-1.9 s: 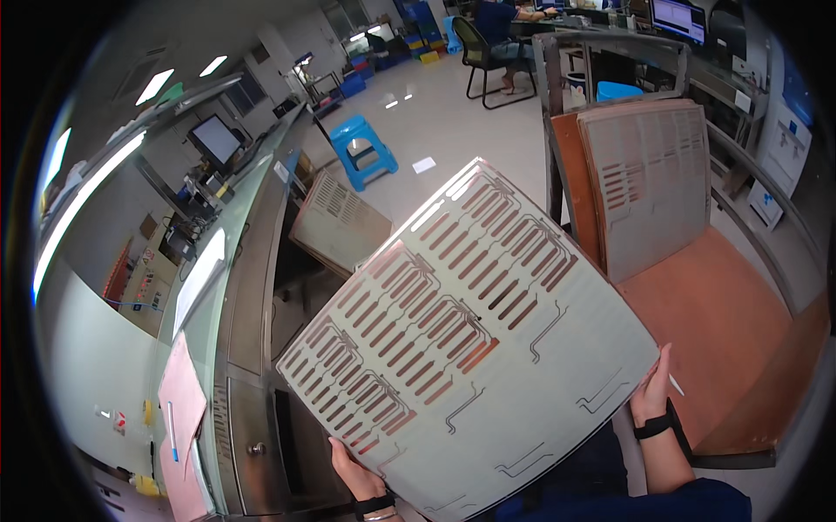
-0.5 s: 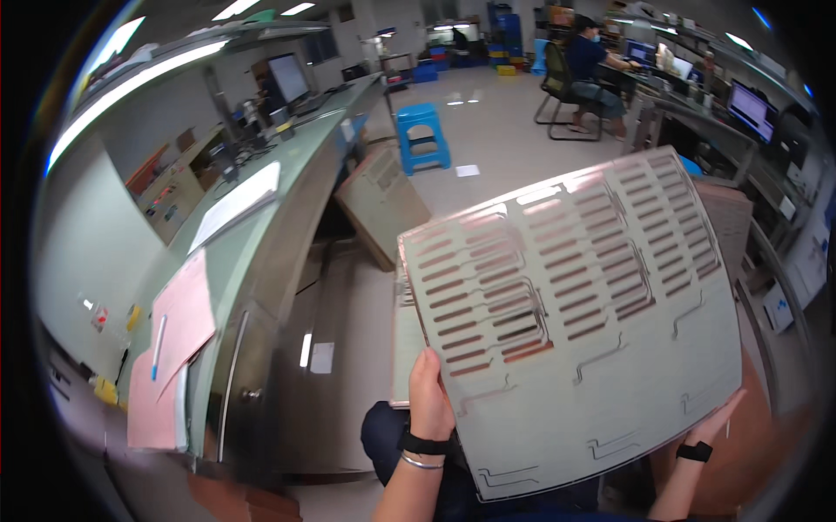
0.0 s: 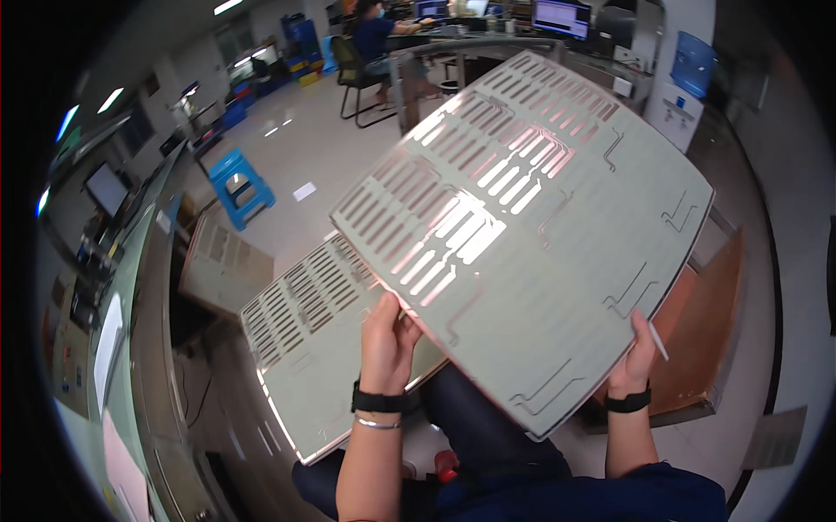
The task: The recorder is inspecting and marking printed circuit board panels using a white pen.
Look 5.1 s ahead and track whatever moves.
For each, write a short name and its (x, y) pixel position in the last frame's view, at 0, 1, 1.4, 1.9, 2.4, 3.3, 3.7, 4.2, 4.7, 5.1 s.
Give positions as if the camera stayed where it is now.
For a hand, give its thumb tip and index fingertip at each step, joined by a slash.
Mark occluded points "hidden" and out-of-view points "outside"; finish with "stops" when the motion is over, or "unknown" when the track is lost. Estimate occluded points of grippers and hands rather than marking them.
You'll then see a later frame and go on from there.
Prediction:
pale green circuit board panel with copper traces: (529, 235) (470, 306) (404, 367) (388, 389) (385, 390) (391, 391) (399, 381) (413, 321) (530, 229) (544, 240)
white pen-shaped tool: (658, 341) (596, 385) (625, 358) (508, 411) (420, 449) (498, 376) (606, 345) (594, 382) (599, 402) (643, 376)
left hand: (370, 299)/(391, 281) (431, 427)/(415, 399) (363, 477)/(353, 453) (356, 483)/(367, 473) (365, 495)/(381, 489) (358, 495)/(377, 484) (346, 486)/(359, 474) (341, 473)/(348, 461) (401, 394)/(415, 372) (401, 385)/(412, 372)
right hand: (633, 314)/(616, 294) (566, 372)/(553, 351) (602, 336)/(589, 329) (472, 399)/(461, 387) (410, 448)/(395, 441) (471, 372)/(469, 357) (588, 330)/(583, 325) (565, 358)/(552, 339) (567, 384)/(566, 338) (627, 349)/(622, 318)

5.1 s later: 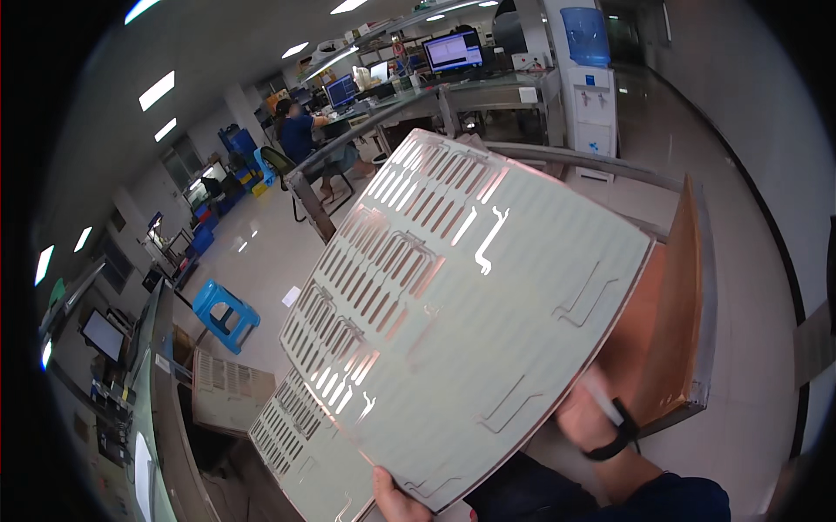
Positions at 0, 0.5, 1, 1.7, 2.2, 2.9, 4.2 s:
pale green circuit board panel with copper traces: (457, 307) (380, 445) (379, 457) (383, 460) (386, 459) (387, 460) (366, 349)
white pen-shaped tool: (602, 398) (547, 402) (516, 444) (500, 456) (488, 446) (470, 455) (569, 412)
left hand: (380, 468)/(392, 454) outside outside outside outside outside (371, 493)/(370, 481)
right hand: (572, 380)/(561, 349) (529, 384)/(520, 370) (490, 440)/(479, 431) (484, 454)/(475, 448) (474, 442)/(464, 435) (460, 451)/(449, 442) (549, 388)/(523, 349)

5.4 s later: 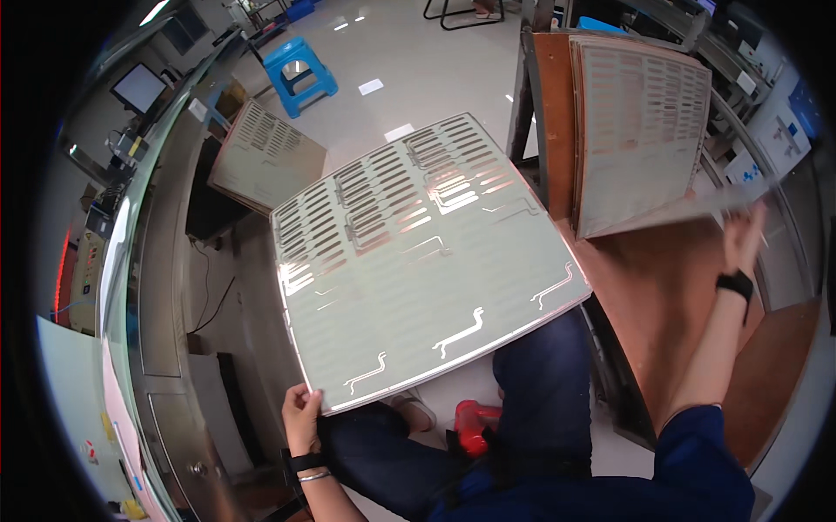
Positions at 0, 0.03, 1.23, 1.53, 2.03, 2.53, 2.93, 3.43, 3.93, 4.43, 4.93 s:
pale green circuit board panel with copper traces: (647, 150) (634, 163) stops
pale green circuit board panel with copper traces: (418, 261) (418, 261) (418, 323) (406, 334) (456, 337) (461, 333) (457, 332) (455, 327) (454, 329) (435, 336) (430, 322)
white pen-shaped tool: hidden hidden (417, 439) (601, 312) (573, 407) (565, 409) (557, 404) (562, 381) (563, 380) (559, 376) (536, 375)
left hand: (318, 389)/(313, 385) (316, 390)/(312, 387) (318, 461)/(328, 472) (308, 471)/(311, 474) (527, 434)/(535, 404) (521, 424)/(531, 402) (521, 424)/(531, 402) (521, 425)/(534, 402) (520, 425)/(536, 402) (525, 453)/(543, 428) (493, 403)/(504, 374)
right hand: (759, 206)/(747, 193) (742, 190)/(733, 179) (428, 428)/(400, 412) (589, 298)/(586, 273) (554, 402)/(547, 389) (548, 404)/(541, 391) (542, 401)/(534, 385) (553, 372)/(547, 360) (553, 370)/(548, 358) (543, 371)/(532, 360) (520, 371)/(509, 358)

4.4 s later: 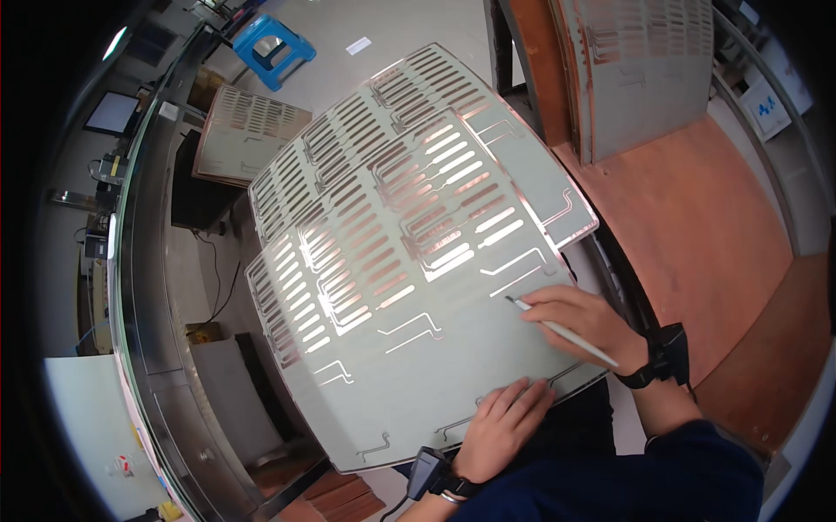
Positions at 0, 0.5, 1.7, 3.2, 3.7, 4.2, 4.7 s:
pale green circuit board panel with copper traces: (408, 294) (403, 288) (408, 289) (391, 323) (385, 326) (383, 345) (384, 352)
white pen-shaped tool: (566, 333) (539, 331) (607, 284) (449, 412) (452, 408) (489, 413) (479, 462)
left hand: (532, 419)/(552, 391) (494, 363)/(503, 330) (566, 344)/(563, 304) (326, 435)/(331, 426) (330, 438)/(340, 431) (358, 449)/(373, 441) (346, 438)/(361, 429)
right hand: (548, 327)/(532, 315) (522, 326)/(506, 313) (586, 272)/(577, 255) (439, 406)/(417, 400) (440, 397)/(423, 394) (470, 408)/(460, 400) (467, 455)/(450, 455)

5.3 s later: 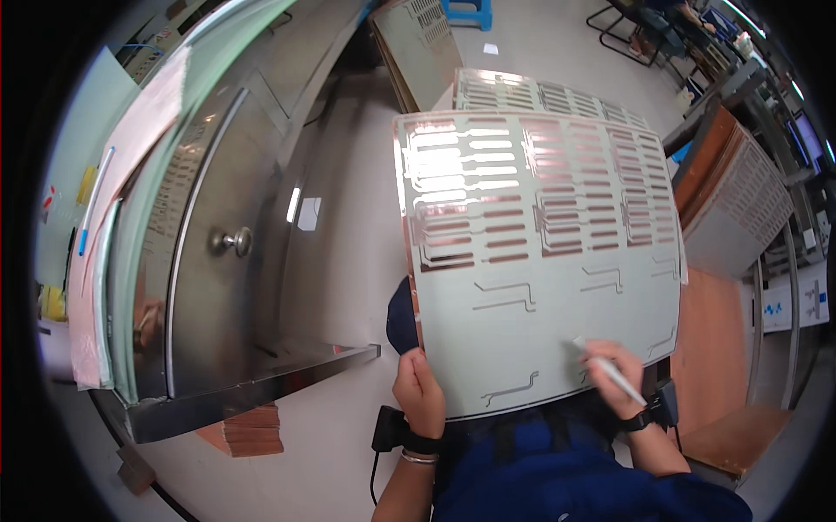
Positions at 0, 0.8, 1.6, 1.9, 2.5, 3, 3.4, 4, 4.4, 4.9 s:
pale green circuit board panel with copper traces: (549, 254) (551, 253) (544, 265) (559, 241) (639, 245) (579, 259) (555, 258) (555, 260) (555, 260) (560, 264)
white pen-shaped tool: (611, 372) (689, 241) (706, 260) (710, 269) hidden hidden (713, 324) (617, 389) (614, 390) (611, 347)
left hand: (418, 355)/(426, 353) (419, 361)/(423, 356) (354, 287)/(368, 295) (382, 248)/(396, 259) (422, 213)/(444, 186) (438, 276)/(448, 256) (418, 274)/(420, 258) (537, 417)/(537, 383) (542, 421)/(537, 414) (551, 398)/(570, 363)
right hand: (594, 362)/(591, 348) (685, 224)/(678, 215) (697, 233)/(686, 229) (706, 238)/(696, 231) (778, 258)/(778, 232) (714, 282)/(707, 259) (708, 302)/(703, 286) (584, 405)/(575, 399) (573, 409)/(569, 402) (573, 347)/(581, 345)

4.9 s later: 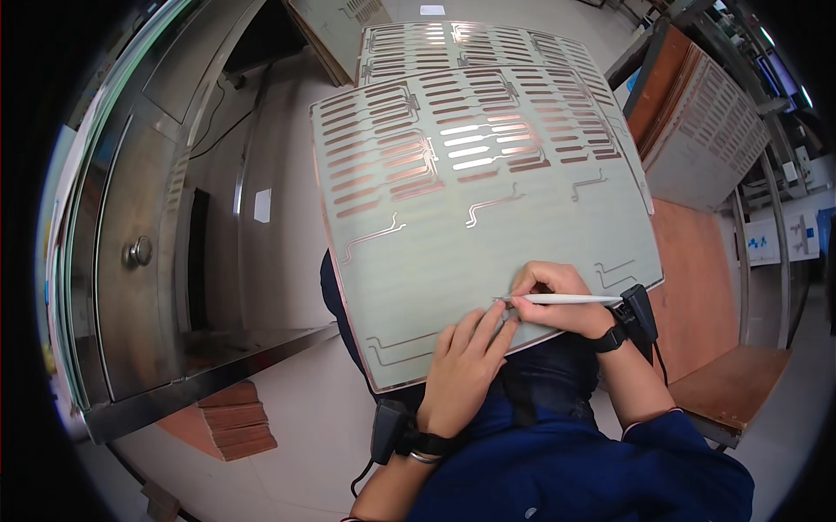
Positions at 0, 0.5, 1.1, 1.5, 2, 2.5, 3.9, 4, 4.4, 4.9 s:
white pen-shaped tool: (562, 299) (564, 294) (544, 286) (548, 278) (522, 295) (512, 284) (659, 259) (651, 261) (631, 291) (624, 288)
left hand: (500, 362)/(513, 322) (491, 356)/(511, 317) (494, 353)/(509, 318) (493, 352)/(511, 317) (482, 361)/(492, 330) (481, 359)/(490, 334) (581, 415)/(587, 397) (580, 397)/(592, 375) (507, 355)/(522, 313) (519, 365)/(543, 329)
right hand: (516, 302)/(525, 298) (514, 295)/(524, 293) (498, 288)/(506, 286) (496, 277)/(505, 275) (475, 311)/(483, 304) (462, 295)/(471, 290) (634, 234)/(632, 235) (630, 240)/(627, 237) (600, 281)/(602, 279) (593, 278)/(596, 278)

